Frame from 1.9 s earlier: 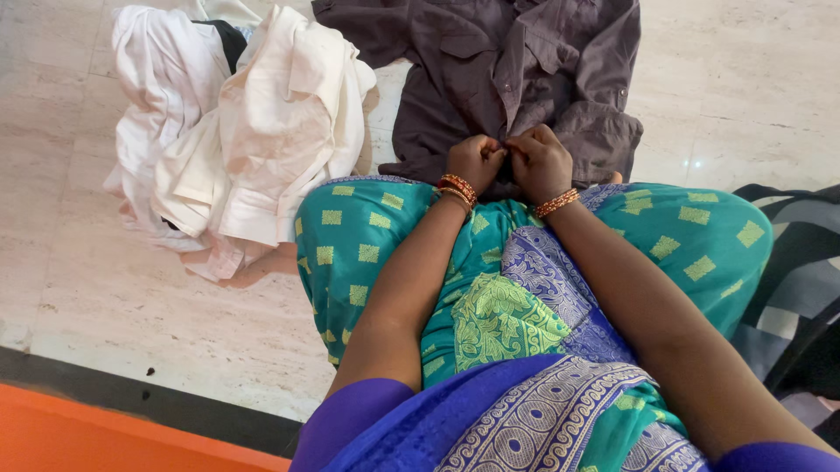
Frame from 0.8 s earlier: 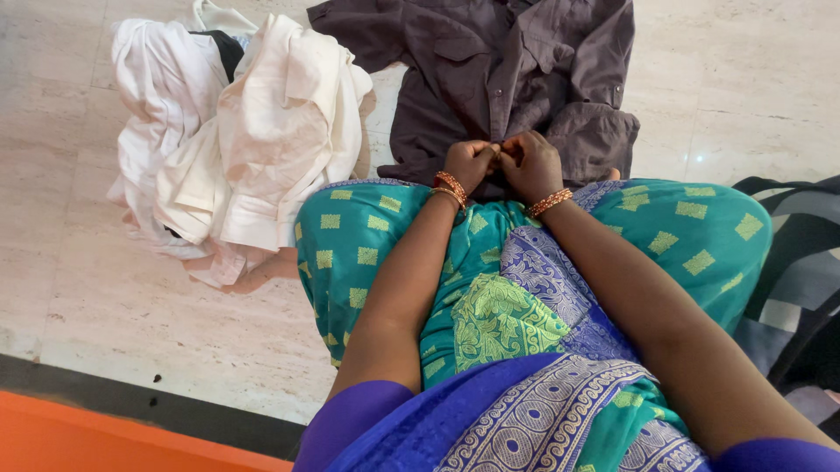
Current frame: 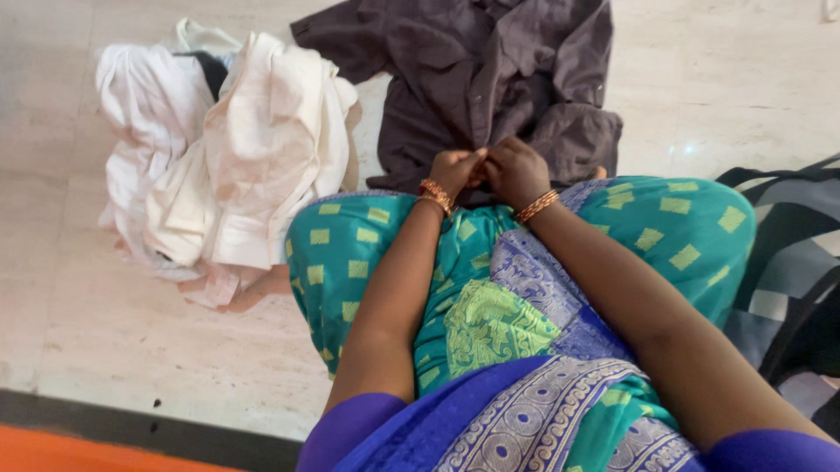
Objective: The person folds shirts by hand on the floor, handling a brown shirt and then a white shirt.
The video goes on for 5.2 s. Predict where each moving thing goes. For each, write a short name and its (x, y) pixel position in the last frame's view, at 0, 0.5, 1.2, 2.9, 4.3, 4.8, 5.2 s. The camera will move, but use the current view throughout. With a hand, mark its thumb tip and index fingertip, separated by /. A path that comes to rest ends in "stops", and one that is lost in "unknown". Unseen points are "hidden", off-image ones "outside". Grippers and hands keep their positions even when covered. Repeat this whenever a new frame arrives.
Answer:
brown short-sleeved shirt: (486, 87) (492, 70) (485, 68) hidden (495, 70) (510, 73) (495, 77)
left hand: (483, 151)/(487, 165) (477, 151)/(479, 160) (476, 150)/(476, 159) (474, 165)/(461, 126) (461, 184)/(459, 164) (452, 169)/(447, 156) (455, 163)/(459, 163)

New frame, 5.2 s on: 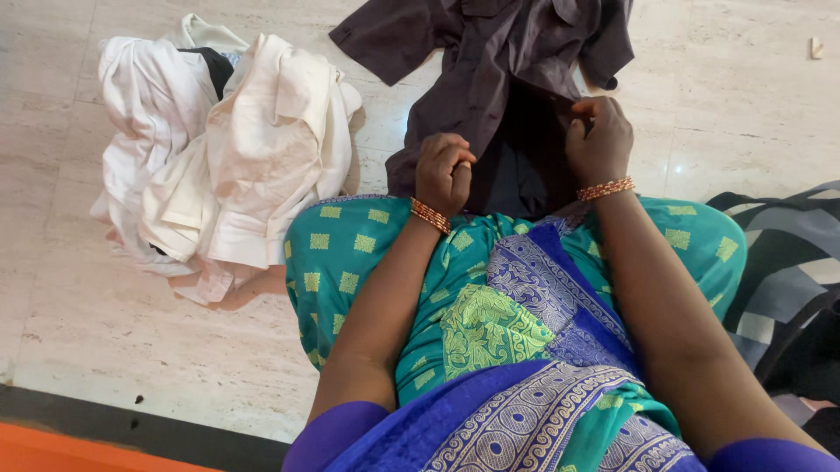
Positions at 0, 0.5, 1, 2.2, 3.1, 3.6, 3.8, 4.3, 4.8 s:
brown short-sleeved shirt: (505, 79) (495, 89) (488, 82) (496, 84) (497, 92) (498, 88) (501, 86) (494, 87) (492, 79)
left hand: (462, 158)/(466, 159) (478, 184)/(471, 180) (466, 170)/(467, 166) (485, 163)/(486, 164) (487, 163)/(486, 170) (484, 158)/(486, 161) (482, 123)/(485, 119) (473, 160)/(480, 153) (450, 147)/(456, 140)
right hand: (571, 125)/(575, 111) (508, 164)/(506, 160) (486, 182)/(506, 163) (497, 167)/(497, 159) (489, 173)/(495, 170) (498, 159)/(497, 159) (510, 149)/(516, 144) (501, 160)/(507, 155) (496, 169)/(495, 163)

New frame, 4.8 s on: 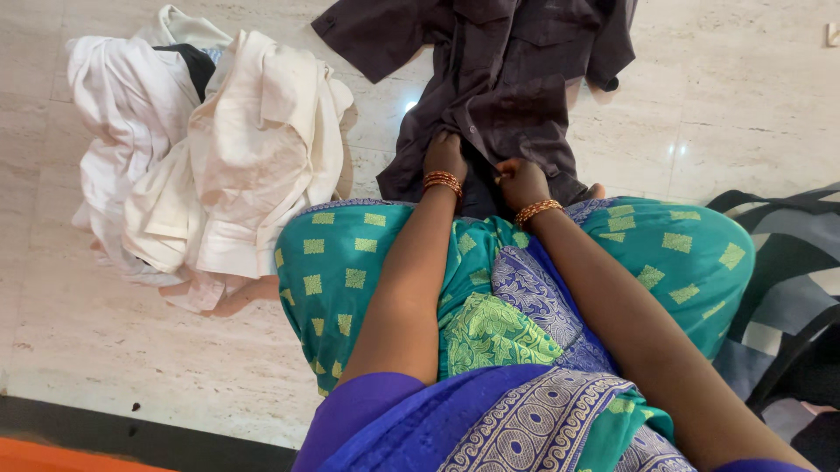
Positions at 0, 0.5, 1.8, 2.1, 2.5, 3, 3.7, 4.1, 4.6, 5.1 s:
brown short-sleeved shirt: (499, 79) (497, 82) (505, 98) (505, 99) (508, 96) (514, 81) (511, 80) (530, 82) (526, 86) (522, 99)
left hand: (455, 150)/(461, 141) (458, 143)/(457, 134) (497, 189)/(494, 178) (498, 190)/(494, 181) (497, 191)/(495, 181) (492, 187)/(488, 189) (444, 171)/(413, 153) (485, 196)/(473, 179) (471, 156)/(461, 135) (409, 141)/(415, 136)
right hand: (503, 174)/(502, 167) (492, 172)/(491, 171) (508, 184)/(506, 181) (507, 188)/(507, 183) (507, 189)/(505, 190) (494, 201)/(505, 202) (562, 159)/(581, 151) (521, 214)/(534, 198) (572, 131)/(591, 121) (638, 111)/(621, 128)

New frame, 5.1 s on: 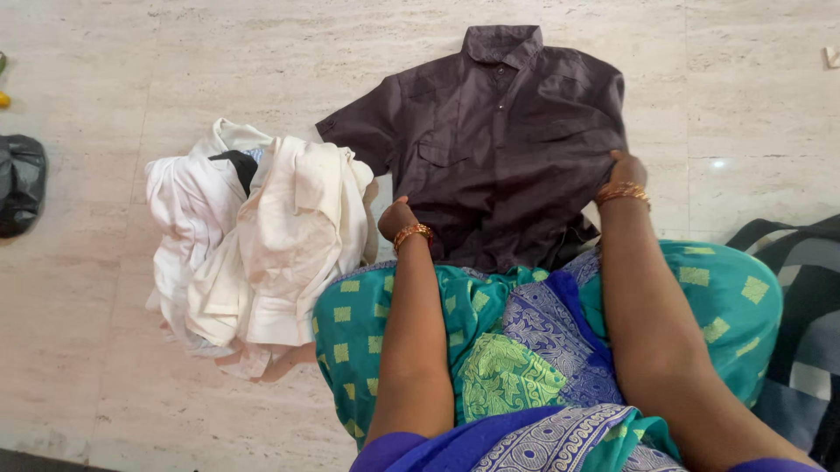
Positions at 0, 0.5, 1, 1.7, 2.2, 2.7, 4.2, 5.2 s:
brown short-sleeved shirt: (499, 151) (526, 161) (543, 103) (469, 156) (465, 156) (501, 108) (471, 50) (519, 63)
pile of white and cream shirts: (260, 246) (237, 249) (216, 276) stops
left hand: (402, 202)/(408, 196) (289, 197)/(299, 200) (340, 197)/(362, 193) (392, 211)/(344, 212) (388, 244)/(380, 224) (396, 210)/(382, 198) (193, 98)/(162, 108) (456, 230)/(466, 221)
right hand: (610, 145)/(600, 162) (646, 152)/(633, 152) (466, 45)/outside (496, 217)/(494, 209) (494, 234)/(490, 196) (649, 50)/(647, 56) outside (530, 201)/(535, 179)

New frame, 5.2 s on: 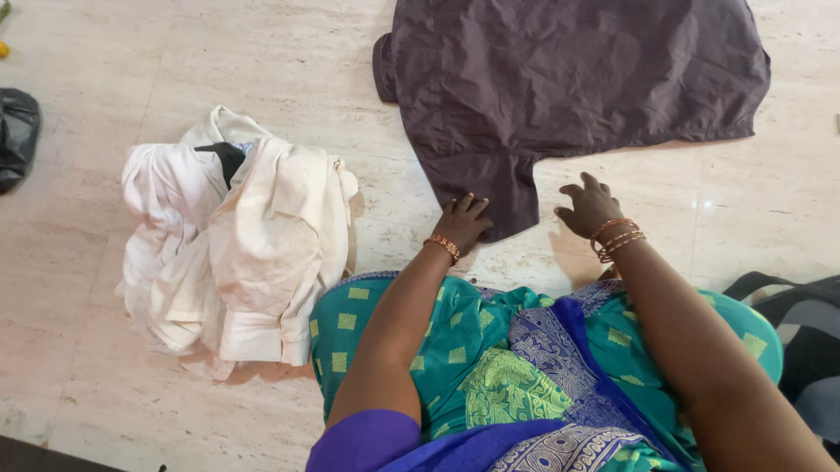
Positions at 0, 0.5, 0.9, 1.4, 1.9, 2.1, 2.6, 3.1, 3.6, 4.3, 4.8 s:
brown short-sleeved shirt: (564, 72) (533, 145) (539, 159) (543, 156) (531, 172) (529, 155) (536, 182) (535, 184) (525, 191) (531, 186) (529, 181)
left hand: (478, 232)/(489, 225) (452, 252)/(439, 243) (434, 194)/(406, 171) (414, 199)/(389, 180) (437, 206)/(424, 180) (435, 196)/(424, 171) (440, 178)/(429, 160) (430, 174)/(414, 156) (431, 140)/(418, 119) (421, 124)/(404, 104) (407, 217)/(384, 192)
right hand: (557, 212)/(564, 191) (534, 211)/(541, 185) (468, 249)/(467, 215) (624, 194)/(659, 194) (446, 245)/(444, 210) (495, 190)/(503, 160) (589, 165)/(621, 147) (536, 160)/(545, 132) (514, 145)/(532, 121) (684, 108)/(711, 94) (553, 251)/(558, 216)

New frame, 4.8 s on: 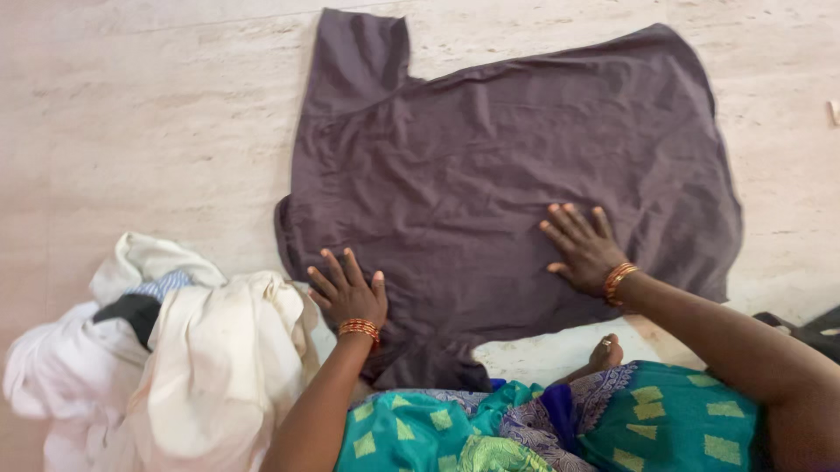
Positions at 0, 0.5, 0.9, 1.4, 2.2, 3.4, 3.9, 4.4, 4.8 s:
brown short-sleeved shirt: (505, 197) (527, 196) (539, 191) (539, 207) (536, 227) (514, 194) (500, 218) (507, 223) (516, 231)
left hand: (379, 272)/(346, 250) (416, 289)/(387, 249) (378, 355)/(347, 294) (374, 344)/(374, 317) (378, 334)/(373, 331) (335, 288)/(321, 286) (335, 299)/(316, 288) (339, 312)/(319, 302) (320, 309)/(326, 301)
right hand: (548, 268)/(545, 225) (525, 310)/(514, 262) (710, 270)/(747, 222) (685, 327)/(673, 281) (734, 283)/(734, 269) (739, 247)/(782, 239) (705, 236)/(762, 191) (677, 248)/(673, 210) (666, 260)/(654, 224)

